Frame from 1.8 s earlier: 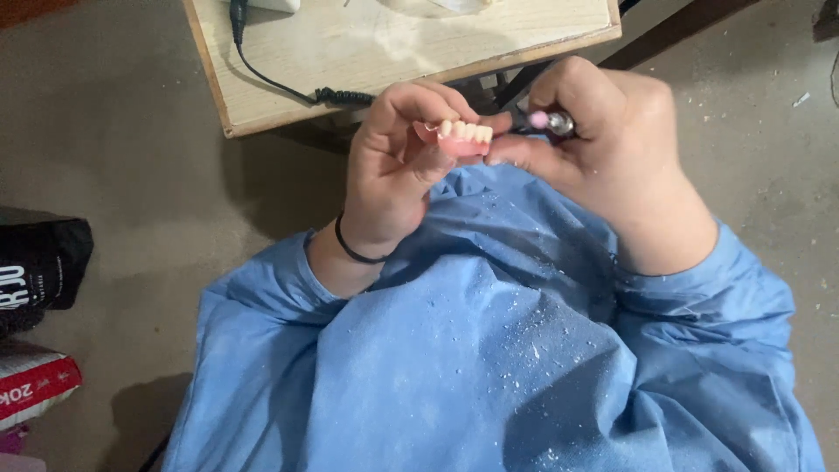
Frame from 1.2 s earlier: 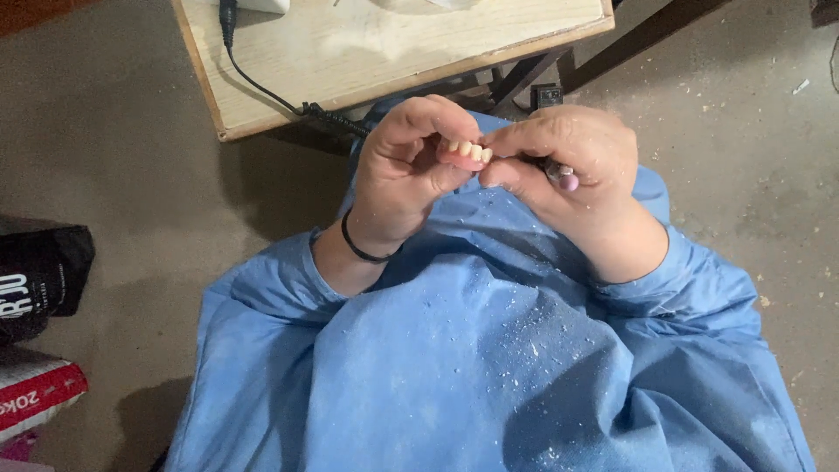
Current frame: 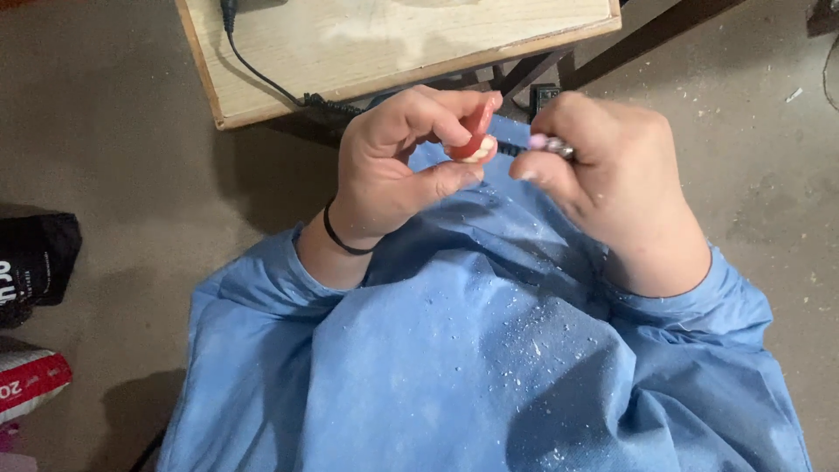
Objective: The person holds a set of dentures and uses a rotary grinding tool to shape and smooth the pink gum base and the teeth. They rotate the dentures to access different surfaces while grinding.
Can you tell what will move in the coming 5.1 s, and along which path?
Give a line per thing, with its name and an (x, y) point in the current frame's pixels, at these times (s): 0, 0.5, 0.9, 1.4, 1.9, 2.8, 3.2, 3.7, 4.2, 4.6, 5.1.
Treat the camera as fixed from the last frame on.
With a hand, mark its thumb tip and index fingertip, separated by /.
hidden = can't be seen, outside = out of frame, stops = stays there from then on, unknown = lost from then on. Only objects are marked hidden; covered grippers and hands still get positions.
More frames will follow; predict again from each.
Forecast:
corded rotary grinding handpiece: (583, 156) (574, 153) (574, 154) (570, 152) (571, 150) (568, 151) (572, 154) (571, 158) (553, 160) (543, 169) (540, 173)
pink grinding bit: (539, 142) (508, 143) (505, 145) (503, 142) (502, 139) (497, 142) (506, 144) (505, 150) (559, 149) (559, 177) (559, 182)
left hand: (486, 168)/(463, 145) (494, 167)/(475, 151) (493, 166)/(473, 155) (490, 165)/(472, 149) (489, 161)/(472, 149) (490, 159)/(471, 143) (491, 171)/(471, 154) (492, 174)/(474, 158) (483, 159)/(483, 159) (475, 136)/(474, 121) (472, 141)/(473, 132)
right hand: (519, 168)/(546, 140) (494, 156)/(555, 152) (492, 161)/(555, 155) (489, 156)/(548, 152) (489, 155)/(556, 151) (489, 149)/(550, 150) (489, 158)/(551, 154) (488, 165)/(548, 159) (494, 157)/(496, 146) (481, 171)/(490, 147) (473, 180)/(490, 158)

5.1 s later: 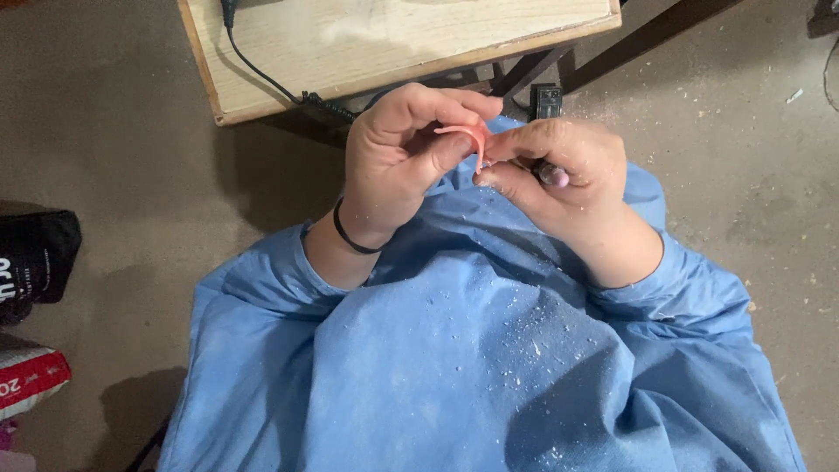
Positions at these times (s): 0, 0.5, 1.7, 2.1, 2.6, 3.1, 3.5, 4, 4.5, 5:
pink denture with white teeth: (471, 142) (472, 150) (483, 125) (478, 131) (484, 133) (483, 135) (481, 133) stops
corded rotary grinding handpiece: (540, 169) (517, 157) (544, 163) (549, 149) (544, 156) stops
pink grinding bit: (560, 178) (505, 151) (558, 145) (510, 136) (491, 139) stops
left hand: (472, 136)/(473, 126) (476, 142)/(456, 146) (469, 142)/(479, 81) (464, 147)/(479, 87) (478, 150)/(493, 97) (478, 151)/(490, 99) (477, 152)/(489, 99) (477, 152)/(489, 96) (477, 147)/(488, 92) (474, 144)/(490, 93)
right hand: (474, 176)/(490, 153) (484, 176)/(504, 164) (500, 154)/(523, 183) (517, 165)/(534, 152) (505, 166)/(530, 153) (501, 168)/(533, 160) (499, 165)/(528, 157) (498, 162)/(534, 159) (498, 160)/(530, 154) (496, 162)/(526, 153)

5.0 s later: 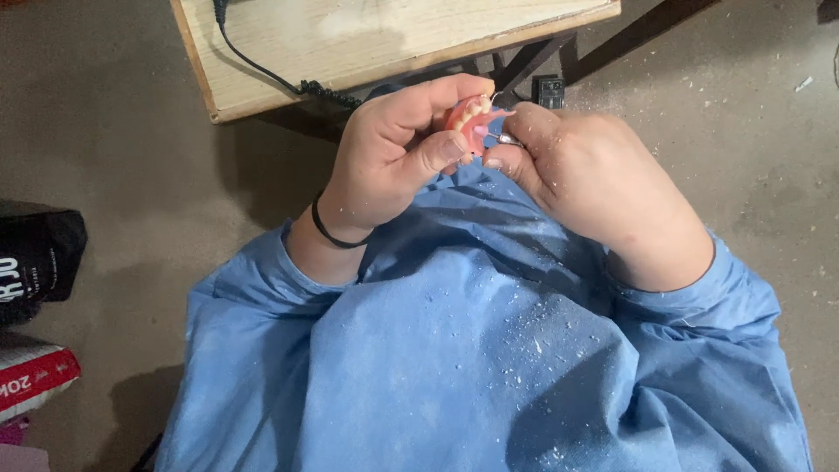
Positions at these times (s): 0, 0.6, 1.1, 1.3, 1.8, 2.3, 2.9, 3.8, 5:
pink denture with white teeth: (471, 123) (470, 123) (471, 127) (470, 123) (468, 121) (469, 121) (469, 122) (473, 117) (342, 26)
corded rotary grinding handpiece: (537, 149) (538, 148) (538, 150) (538, 148) (538, 147) (538, 145) (538, 149) (549, 145) (588, 153)
pink grinding bit: (481, 131) (482, 130) (482, 134) (482, 129) (482, 128) (482, 127) (485, 137) (492, 123) (621, 44)
left hand: (466, 139)/(482, 86) (469, 141)/(481, 87) (472, 141)/(480, 88) (471, 138)/(481, 87) (470, 136)/(480, 85) (469, 136)/(479, 85) (463, 137)/(478, 84) (463, 130)/(478, 79) (341, 23)/(341, 2)
right hand: (491, 157)/(522, 147) (491, 154)/(532, 151) (491, 151)/(530, 152) (492, 149)/(523, 145) (490, 148)/(522, 142) (490, 149)/(525, 145) (490, 151)/(529, 150) (494, 151)/(539, 148) (567, 123)/(552, 95)

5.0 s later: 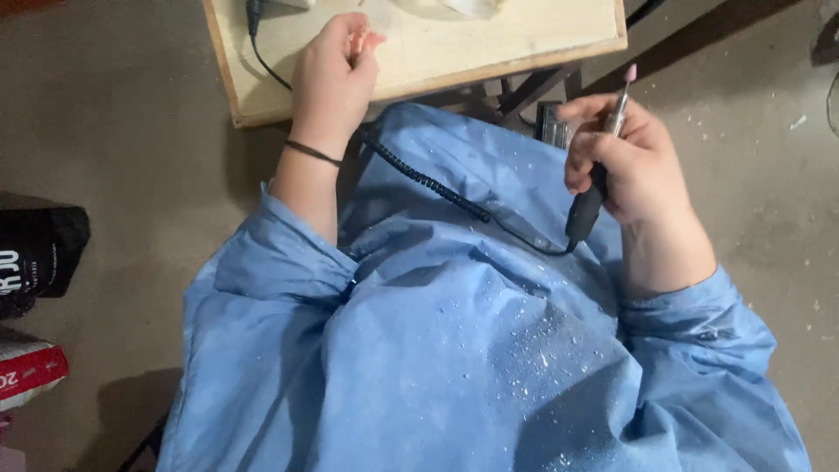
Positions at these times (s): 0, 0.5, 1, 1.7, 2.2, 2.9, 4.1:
corded rotary grinding handpiece: (596, 173) (548, 177) (565, 143) (488, 128) (500, 161) (516, 137) (522, 148)
pink grinding bit: (631, 73) (535, 95) (558, 44) (430, 69) (443, 94) hidden hidden
right hand: (577, 144)/(564, 118) (526, 211)/(529, 194) (541, 180)/(560, 148) (483, 164)/(479, 117) (480, 198)/(494, 190) (490, 170)/(506, 167) (497, 165)/(497, 133)

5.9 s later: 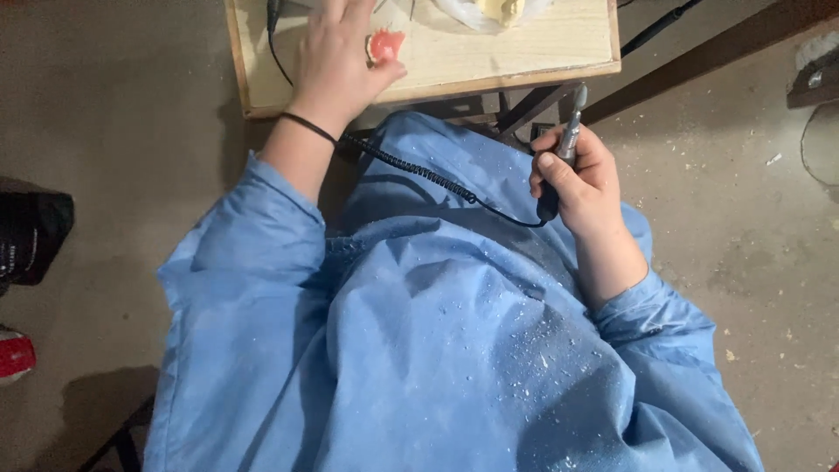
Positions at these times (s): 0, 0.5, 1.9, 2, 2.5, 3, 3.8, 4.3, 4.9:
pink denture with white teeth: (384, 47) (496, 131) (513, 165) (512, 166) (509, 173) stops
corded rotary grinding handpiece: (558, 170) (559, 158) (571, 196) (569, 197) (565, 202) stops
gray polishing bit: (581, 96) (583, 87) (534, 155) (533, 155) (522, 164) (521, 168) (520, 170) (526, 162) (509, 182)
left hand: (401, 69)/outside (504, 142)/(497, 100) (526, 176)/(534, 125) (522, 178)/(534, 126) (512, 185)/(532, 135) (510, 187)/(535, 143) stops
right hand: (540, 154)/(540, 149) (529, 141)/(531, 125) (539, 189)/(570, 211) (537, 190)/(566, 209) (529, 200)/(546, 203) (526, 202)/(541, 198) (526, 202)/(530, 181) (530, 195)/(541, 197) (522, 202)/(556, 206)

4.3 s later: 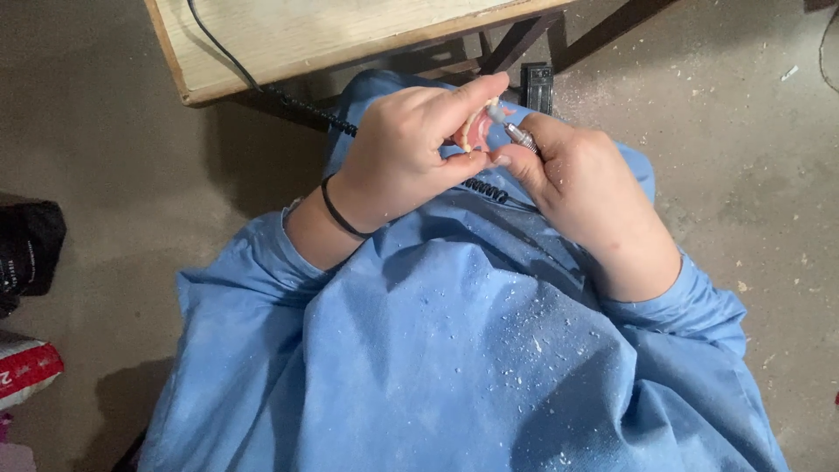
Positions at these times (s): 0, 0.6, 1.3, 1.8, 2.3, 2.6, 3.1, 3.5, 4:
corded rotary grinding handpiece: (543, 155) (547, 159) (552, 152) (556, 149) (552, 151) (554, 150) (571, 150) (575, 144) (576, 138)
gray polishing bit: (496, 114) (480, 139) (488, 127) (490, 126) (486, 132) (488, 129) (487, 145) (488, 143) (492, 135)
left hand: (481, 146)/(501, 85) (480, 151)/(503, 92) (484, 152)/(508, 93) (486, 152)/(510, 93) (484, 152)/(509, 98) (483, 152)/(510, 95) (498, 161)/(496, 125) (498, 162)/(517, 101) (501, 159)/(521, 95)
right hand: (502, 152)/(518, 152) (496, 161)/(536, 160) (499, 159)/(546, 150) (498, 154)/(553, 152) (497, 154)/(552, 155) (497, 154)/(553, 153) (498, 161)/(573, 156) (496, 159)/(571, 148) (500, 155)/(571, 141)

